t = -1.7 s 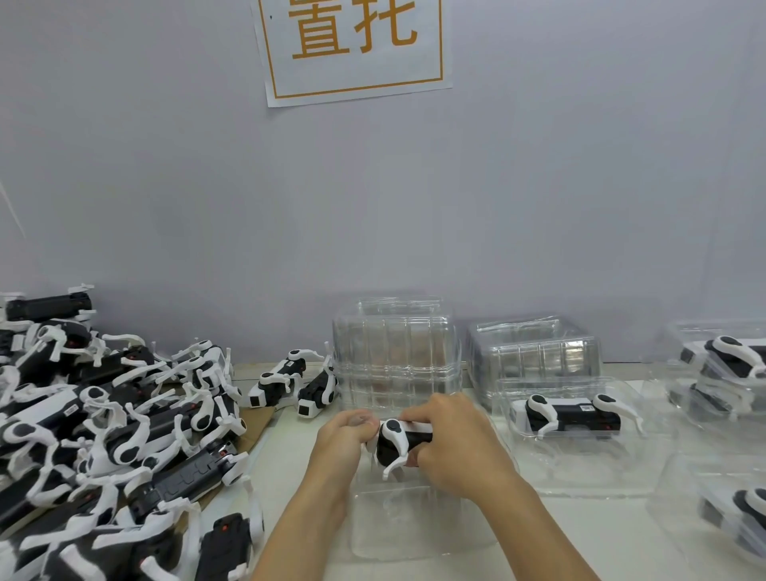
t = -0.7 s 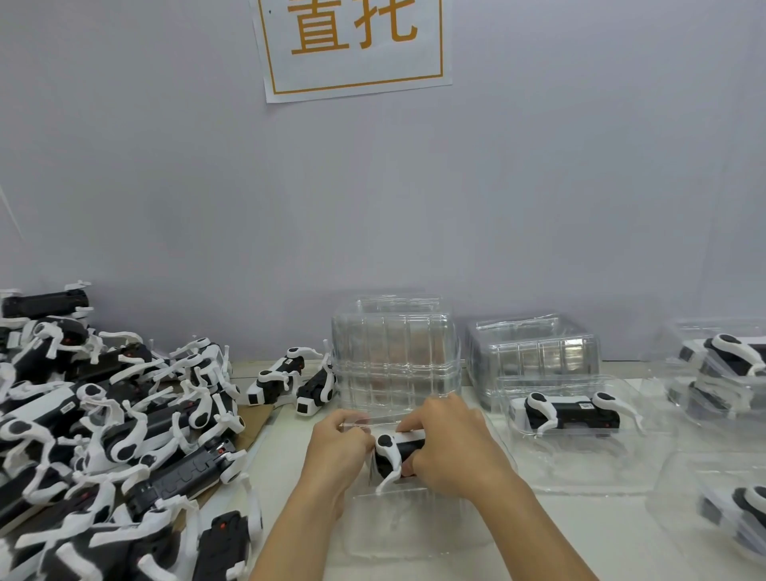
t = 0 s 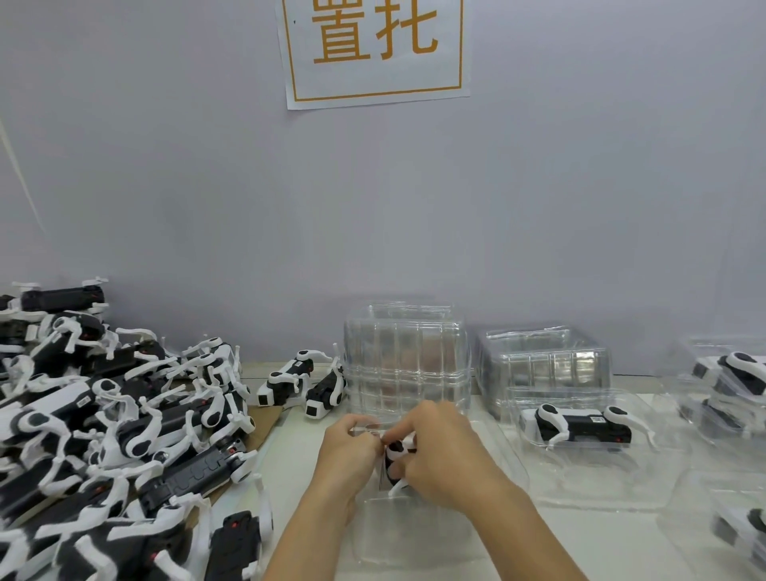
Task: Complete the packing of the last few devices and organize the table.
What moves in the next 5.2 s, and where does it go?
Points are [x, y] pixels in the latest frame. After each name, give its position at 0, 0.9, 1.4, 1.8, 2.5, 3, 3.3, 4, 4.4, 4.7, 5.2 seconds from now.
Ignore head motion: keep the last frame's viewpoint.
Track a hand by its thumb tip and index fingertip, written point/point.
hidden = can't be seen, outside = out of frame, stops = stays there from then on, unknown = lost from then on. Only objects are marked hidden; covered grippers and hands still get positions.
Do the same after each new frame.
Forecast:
left hand: [376, 452]/[383, 423] [376, 448]/[382, 422] [376, 449]/[381, 423] [368, 447]/[379, 422] [369, 444]/[380, 421] [372, 433]/[379, 421] [371, 420]/[379, 424] [370, 432]/[379, 420] [368, 419]/[376, 408] [458, 456]/[444, 417] [462, 504]/[443, 431]
right hand: [394, 468]/[369, 453] [466, 444]/[444, 424] [461, 448]/[437, 421] [376, 450]/[386, 466] [457, 434]/[438, 416] [454, 431]/[444, 425] [384, 440]/[381, 419] [457, 422]/[448, 415] [459, 427]/[450, 427] [457, 427]/[450, 426] [454, 415]/[446, 421]

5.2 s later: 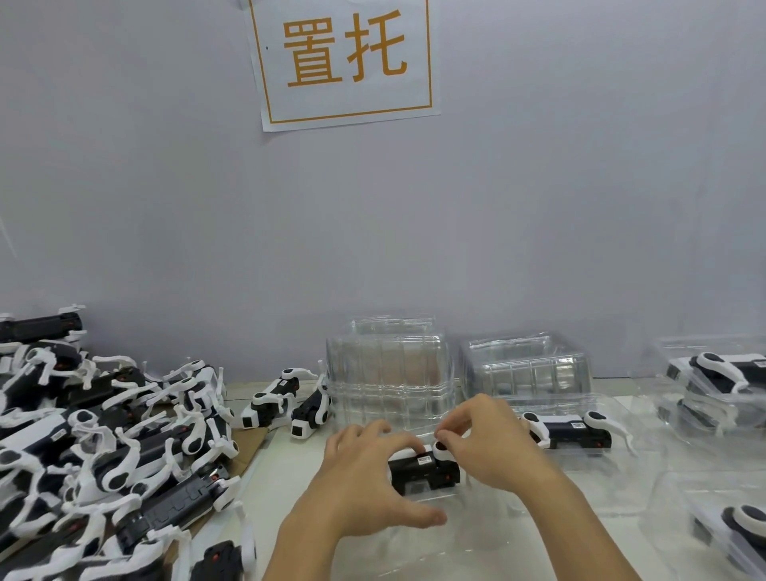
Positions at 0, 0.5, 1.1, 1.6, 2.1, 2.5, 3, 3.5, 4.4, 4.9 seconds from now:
black and white robot dog toy: [414, 471] [409, 397] [405, 366] [351, 340] [322, 334] [331, 336] [339, 340] [367, 349] [384, 362] [375, 353]
clear plastic blister tray: [419, 504] [411, 403] [407, 378] [357, 356] [305, 342] [318, 346] [327, 348] [357, 364] [377, 374] [366, 367]
left hand: [445, 520]/[426, 446] [437, 466]/[418, 377] [439, 441]/[412, 357] [354, 353]/[344, 331] [250, 354]/[306, 347] [258, 346]/[323, 347] [269, 346]/[333, 344] [303, 349]/[359, 348] [325, 355]/[377, 355] [312, 355]/[368, 350]
right hand: [437, 428]/[428, 435] [447, 364]/[454, 338] [457, 355]/[464, 314] [468, 348]/[452, 332] [376, 381]/[374, 363] [359, 378]/[351, 349] [365, 382]/[357, 358] [383, 341]/[383, 360] [391, 332]/[397, 313] [381, 346]/[389, 304]

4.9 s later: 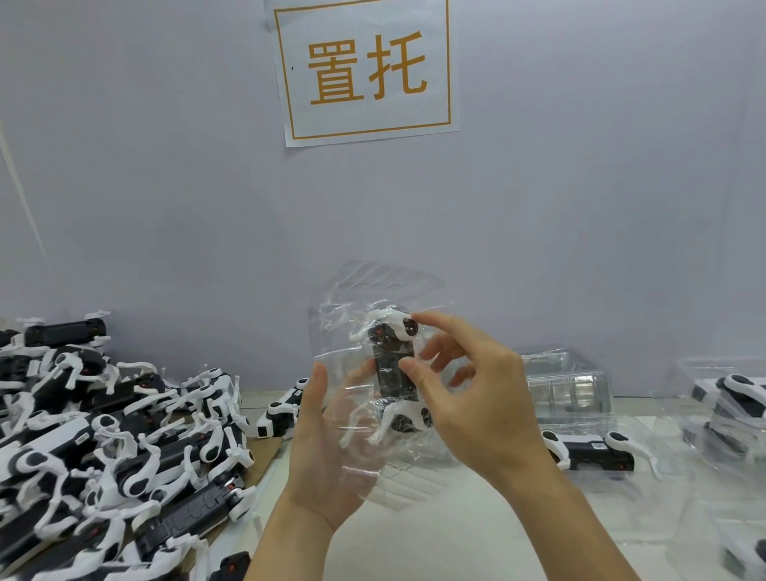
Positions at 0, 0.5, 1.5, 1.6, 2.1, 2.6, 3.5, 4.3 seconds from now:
black and white robot dog toy: [395, 368] [354, 350] [417, 415] [420, 416] [445, 404] [509, 386] [580, 400] [584, 397]
clear plastic blister tray: [385, 381] [341, 358] [416, 415] [420, 417] [446, 433] [521, 415] [584, 429] [588, 422]
left hand: [334, 368]/[386, 364] [288, 359]/[354, 357] [454, 460]/[424, 393] [455, 465]/[425, 385] [396, 401]/[390, 420] [443, 388]/[440, 404] [517, 378]/[500, 389] [447, 456]/[453, 452]
right hand: [401, 360]/[410, 319] [388, 394]/[380, 373] [439, 355]/[456, 345] [448, 375]/[456, 355] [495, 383]/[493, 399] [570, 357]/[562, 354] [644, 409]/[649, 374] [637, 388]/[636, 370]

